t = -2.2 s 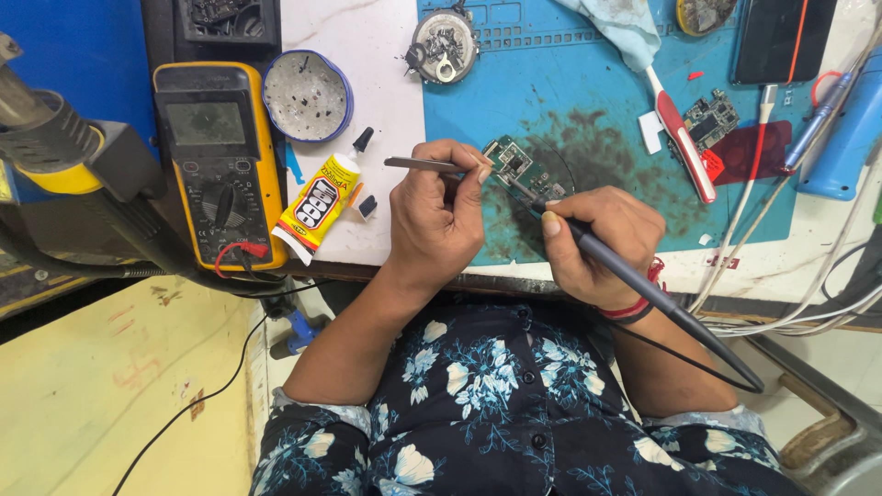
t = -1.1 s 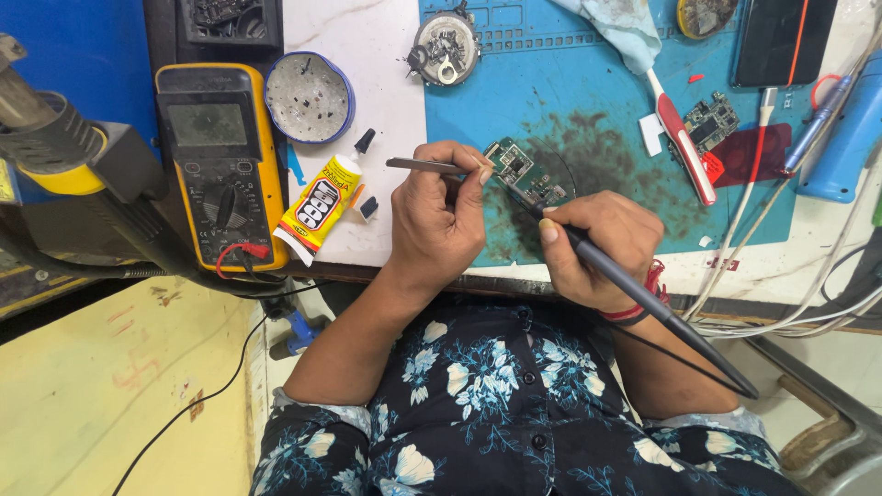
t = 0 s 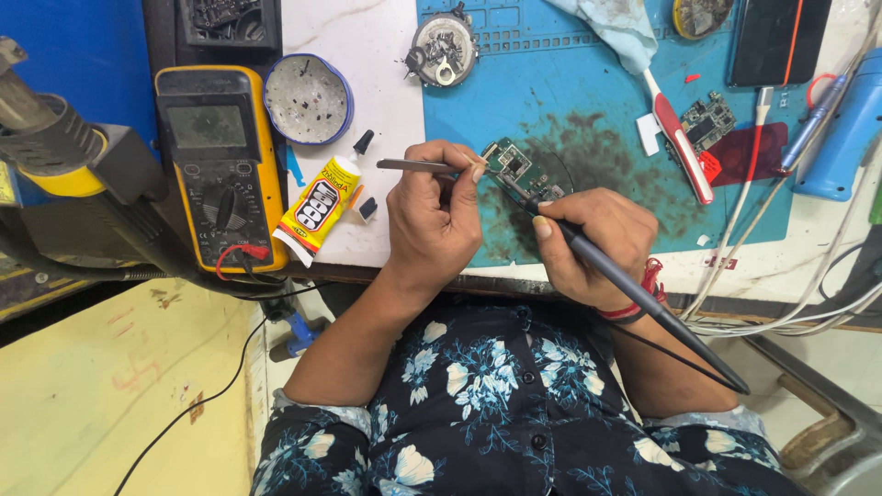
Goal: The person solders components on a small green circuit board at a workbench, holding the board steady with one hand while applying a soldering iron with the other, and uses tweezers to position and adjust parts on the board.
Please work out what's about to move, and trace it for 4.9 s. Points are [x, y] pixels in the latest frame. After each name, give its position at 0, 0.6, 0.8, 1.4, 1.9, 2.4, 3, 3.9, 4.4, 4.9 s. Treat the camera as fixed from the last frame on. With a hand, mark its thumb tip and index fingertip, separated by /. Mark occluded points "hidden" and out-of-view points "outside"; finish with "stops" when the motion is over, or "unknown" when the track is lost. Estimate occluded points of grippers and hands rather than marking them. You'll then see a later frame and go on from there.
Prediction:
dark gray soldering iron: [597, 259] [598, 259] [583, 240] [603, 206] [596, 252] [592, 254] [593, 257] [588, 257] [585, 249] [582, 247]
small green circuit board: [525, 175] [525, 174] [524, 174] [524, 149] stops
right hand: [539, 214]/[551, 208] [538, 217]/[548, 209] [541, 198]/[547, 177] [553, 182]/[581, 125] [545, 211]/[556, 206] [539, 208]/[551, 207] [538, 211]/[551, 210] [537, 211]/[547, 211] [535, 206]/[547, 200] [533, 203]/[545, 200]

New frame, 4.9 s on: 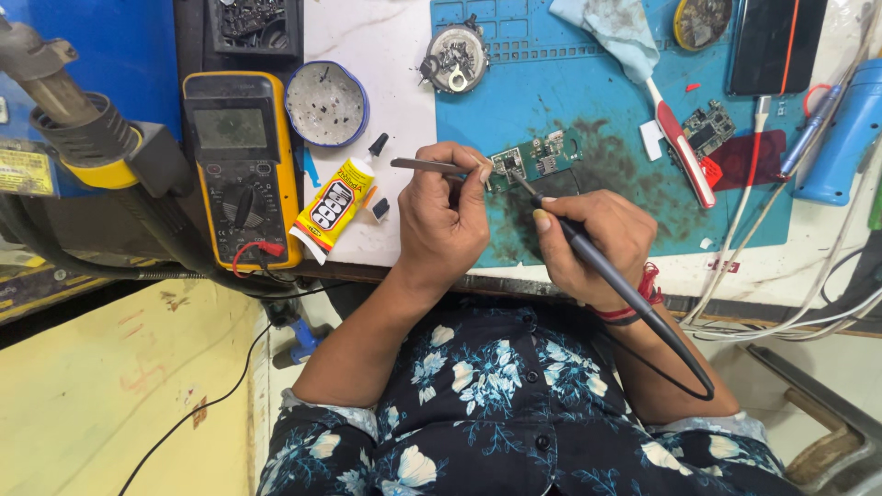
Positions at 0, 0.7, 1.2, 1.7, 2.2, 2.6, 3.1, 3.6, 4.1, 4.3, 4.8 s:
dark gray soldering iron: [587, 251] [586, 253] [586, 242] [578, 256] [570, 254] [571, 254] [567, 251] [562, 211] [576, 231] [590, 225] [608, 242]
small green circuit board: [529, 158] [530, 160] [531, 163] [531, 164] [532, 164] [533, 164] [530, 165] [527, 165] [505, 202] stops
right hand: [539, 209]/[551, 205] [540, 210]/[552, 205] [542, 207]/[566, 194] [531, 217]/[548, 209] [524, 217]/[540, 205] [524, 218]/[540, 206] [522, 216]/[538, 200] [538, 191]/[550, 152] [532, 226]/[580, 170] [556, 195]/[576, 176] [544, 204]/[559, 195]

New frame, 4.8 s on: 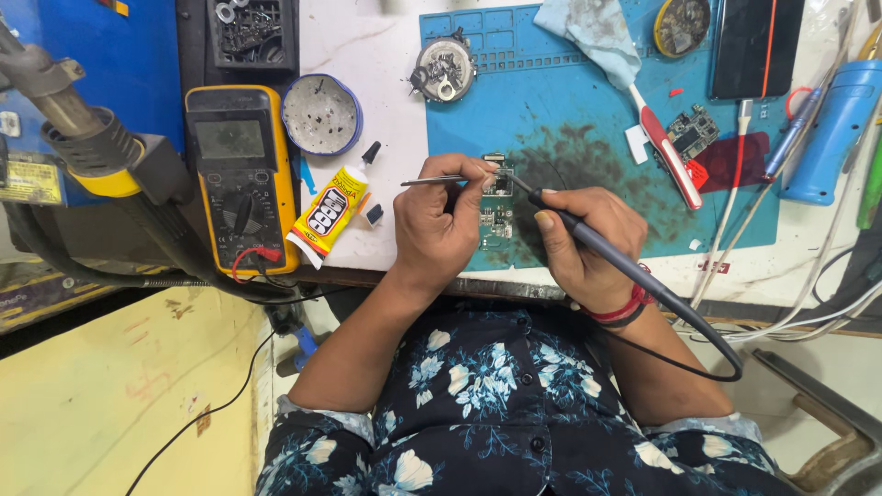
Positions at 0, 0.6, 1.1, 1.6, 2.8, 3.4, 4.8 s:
dark gray soldering iron: [601, 245] [600, 246] [602, 251] [600, 252] [617, 231] [610, 234] [619, 256]
metal tweezers: [446, 179] [443, 179] [446, 184] [445, 183] [320, 182] [284, 177] [439, 173]
yellow and white glue tube: [328, 212] [328, 212] [328, 212] [328, 212] [334, 194] [337, 209] [337, 209]
left hand: [480, 174]/[474, 169] [481, 175]/[470, 168] [484, 176]/[473, 172] [483, 176]/[472, 169] [367, 148]/[348, 142] [339, 138]/[326, 136] [488, 171]/[472, 162]
right hand: [537, 209]/[552, 200] [542, 206]/[553, 199] [546, 211]/[557, 206] [546, 211]/[555, 207] [576, 185]/[581, 175] [564, 190]/[578, 177] [563, 209]/[569, 211]

